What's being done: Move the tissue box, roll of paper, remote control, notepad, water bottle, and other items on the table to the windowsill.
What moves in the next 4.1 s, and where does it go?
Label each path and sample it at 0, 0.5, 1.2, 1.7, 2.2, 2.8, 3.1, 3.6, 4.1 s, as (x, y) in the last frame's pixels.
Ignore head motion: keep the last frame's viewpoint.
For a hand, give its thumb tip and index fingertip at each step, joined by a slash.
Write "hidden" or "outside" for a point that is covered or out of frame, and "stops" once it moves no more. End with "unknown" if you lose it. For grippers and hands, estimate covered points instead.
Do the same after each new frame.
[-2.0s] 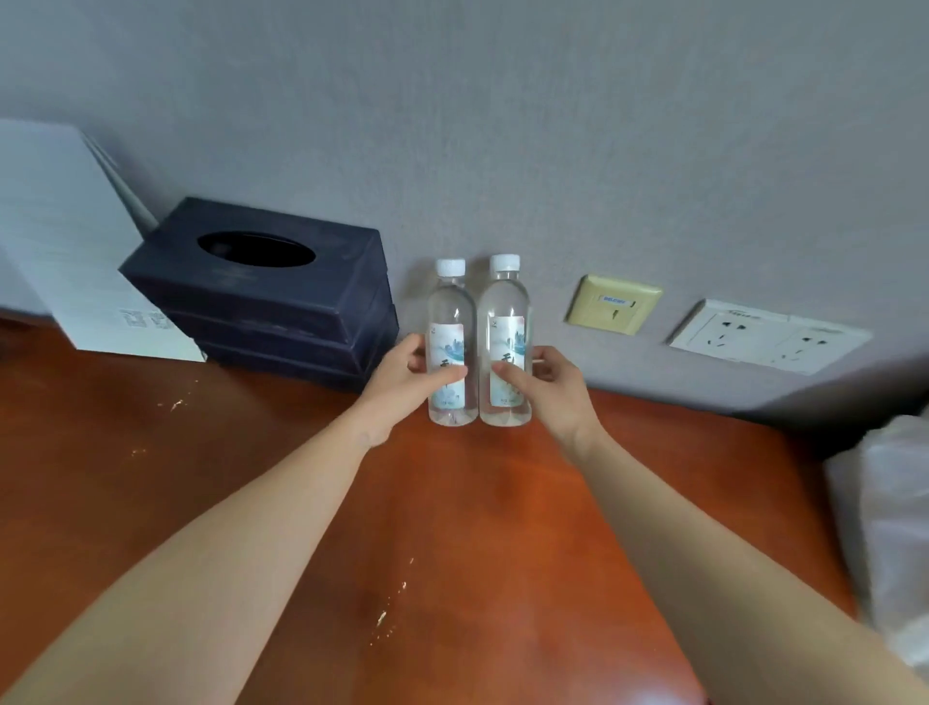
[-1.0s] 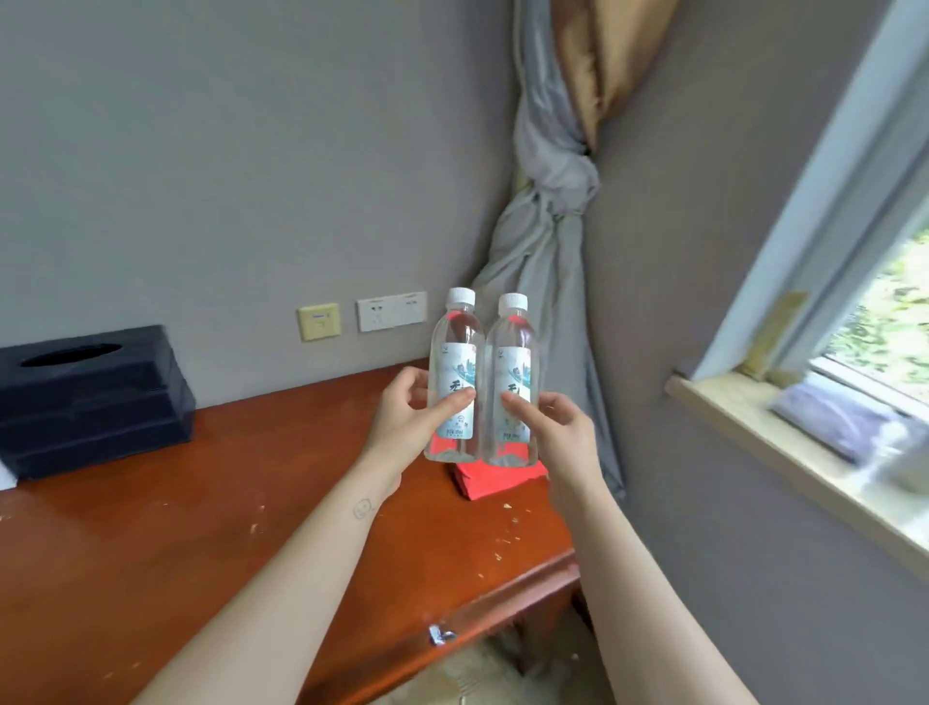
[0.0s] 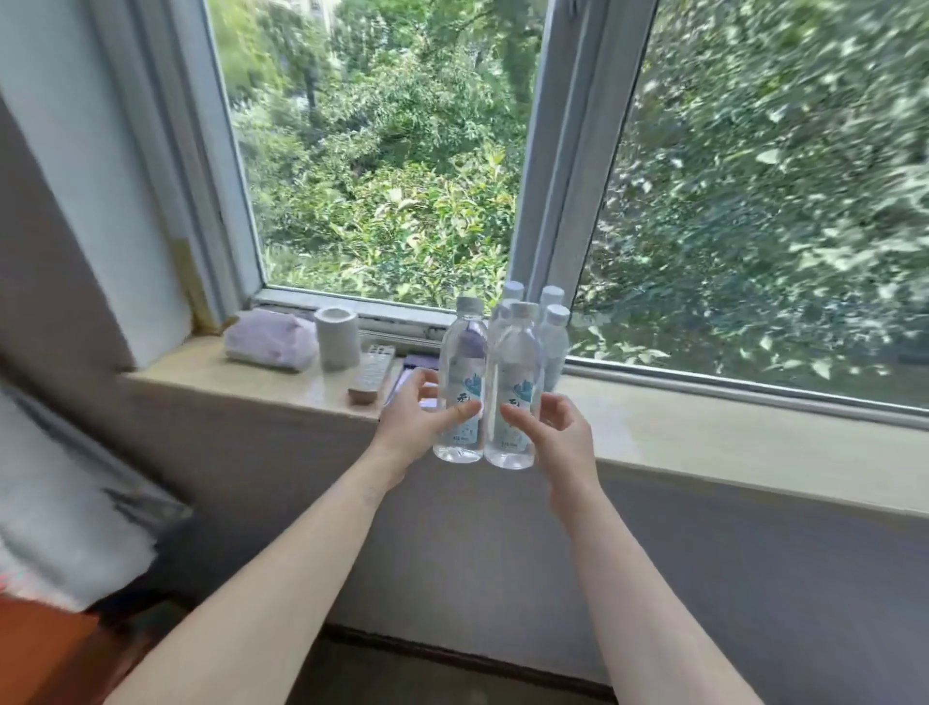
clear water bottle with white cap: (463, 382) (506, 379) (501, 377) stops
clear water bottle with white cap: (515, 388) (558, 380) (553, 382) stops
left hand: (487, 402)/(453, 387) (517, 408)/(492, 378) (511, 419)/(477, 390) (418, 474)/(397, 424) outside unknown
right hand: (500, 410)/(521, 400) (533, 415)/(552, 395) (525, 424)/(566, 399) (437, 482)/(451, 464) outside/(6, 643) outside unknown

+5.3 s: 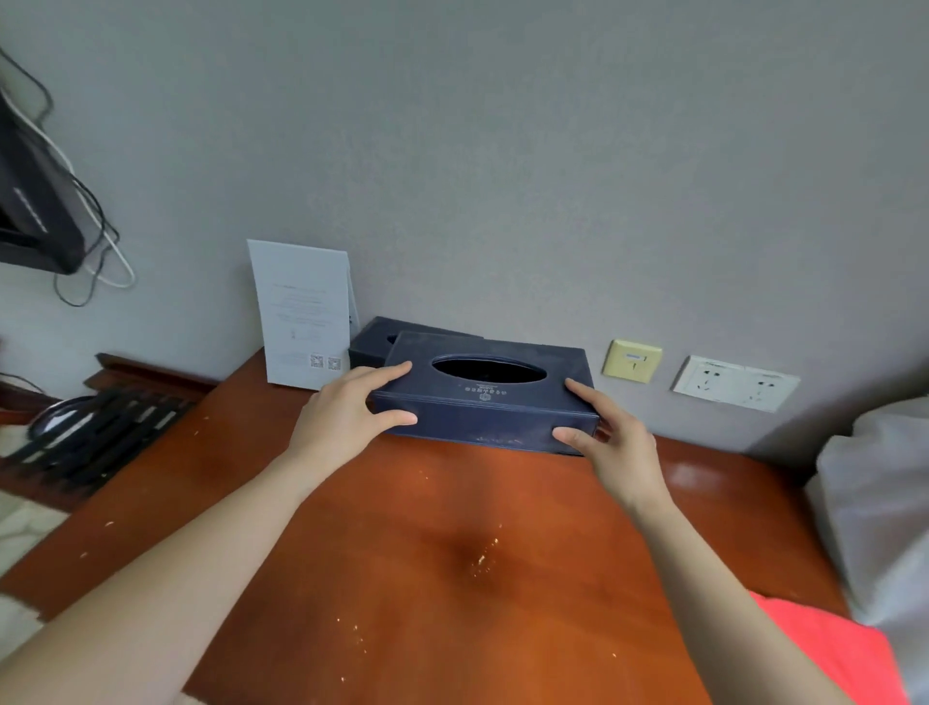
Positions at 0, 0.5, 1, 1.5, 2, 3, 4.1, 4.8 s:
dark navy tissue box: (486, 391) (633, 474) outside hidden hidden hidden hidden hidden
left hand: (414, 412)/(408, 359) (526, 476)/(531, 403) outside unknown
right hand: (556, 431)/(568, 381) (730, 567)/(763, 501) outside unknown

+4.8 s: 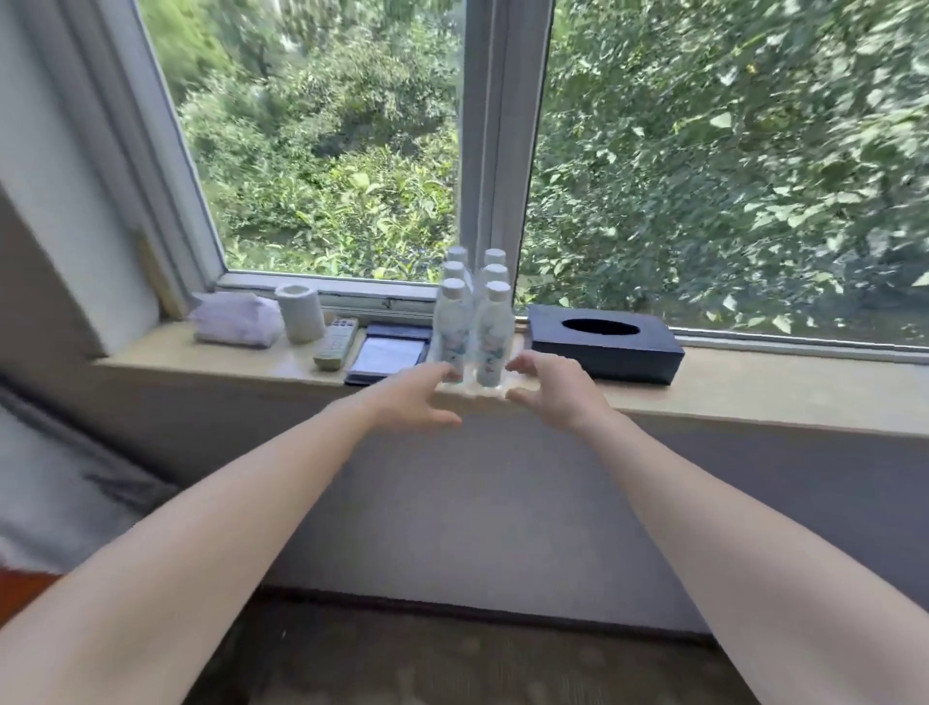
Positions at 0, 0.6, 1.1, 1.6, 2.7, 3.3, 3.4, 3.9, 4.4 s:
left hand: (458, 416)/(458, 371) (96, 478)/(53, 432) outside unknown
right hand: (508, 394)/(509, 367) (211, 412)/(196, 386) outside unknown

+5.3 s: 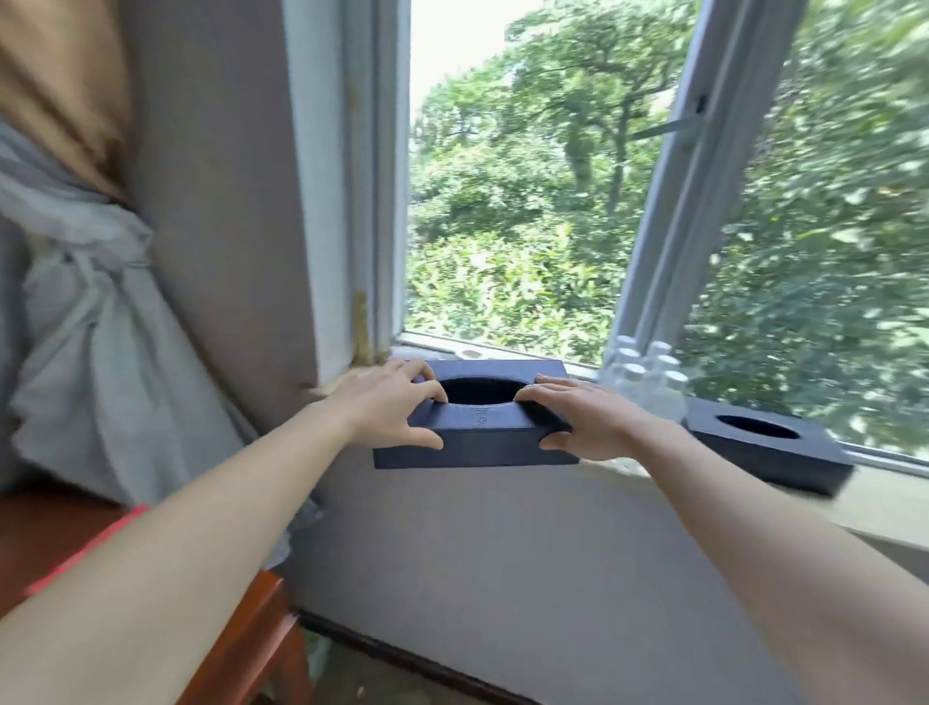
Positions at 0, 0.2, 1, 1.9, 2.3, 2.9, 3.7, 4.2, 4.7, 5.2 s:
dark navy tissue box: (476, 411) (595, 415) (815, 416) (763, 403) (762, 401) (774, 398) (770, 404) stops
left hand: (448, 441)/(448, 401) (570, 436)/(567, 397) (790, 440)/(777, 402) (741, 414)/(731, 390) (743, 411)/(734, 387) (747, 415)/(747, 369) (525, 355)/(514, 306) (130, 482)/(114, 420) outside unknown
right hand: (541, 438)/(513, 390) (664, 452)/(632, 397) (900, 462)/(864, 412) (822, 434)/(793, 404) (826, 427)/(792, 395) (806, 421)/(795, 404) (564, 348)/(557, 326) (224, 438)/(222, 421) outside outside

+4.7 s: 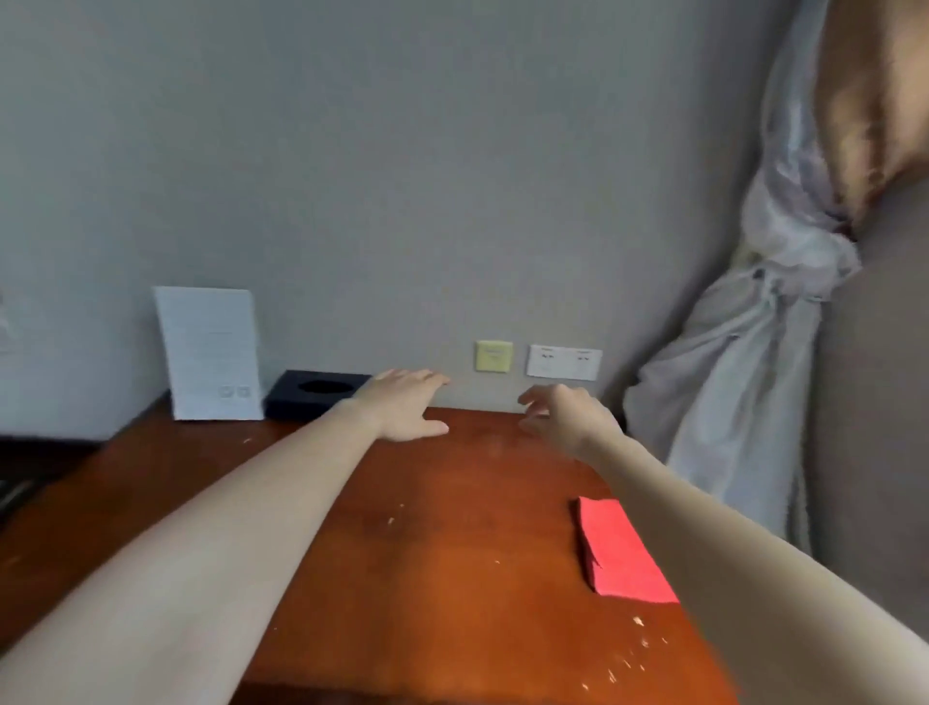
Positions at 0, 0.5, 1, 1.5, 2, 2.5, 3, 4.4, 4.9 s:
dark navy tissue box: (316, 394) (316, 394) (316, 394) (321, 386) (328, 407) (365, 428) (520, 444) hidden hidden
left hand: (450, 421)/(450, 372) (299, 416)/(293, 373) (277, 391)/(282, 361) (304, 403)/(316, 382) (308, 428)/(315, 409) (343, 452)/(351, 427) (495, 470)/(502, 441) unknown
right hand: (522, 420)/(519, 400) (368, 399)/(359, 384) (341, 392)/(342, 376) (329, 403)/(335, 386) (336, 428)/(340, 409) (377, 456)/(384, 428) (536, 484)/(542, 447) unknown

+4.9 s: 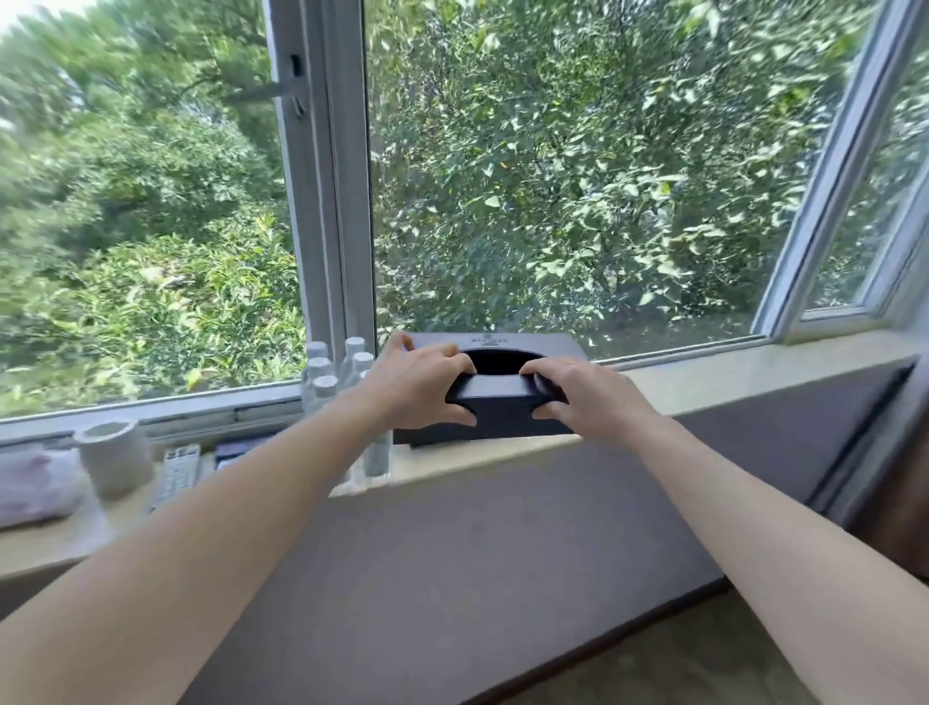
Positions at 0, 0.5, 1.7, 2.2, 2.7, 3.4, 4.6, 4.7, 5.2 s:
dark navy tissue box: (491, 384) (471, 330) (504, 328) hidden hidden hidden hidden hidden hidden
left hand: (480, 416)/(471, 367) (465, 350)/(453, 324) (333, 440)/(256, 390) outside unknown
right hand: (534, 408)/(522, 365) (501, 346)/(491, 321) (372, 419)/(325, 379) outside unknown

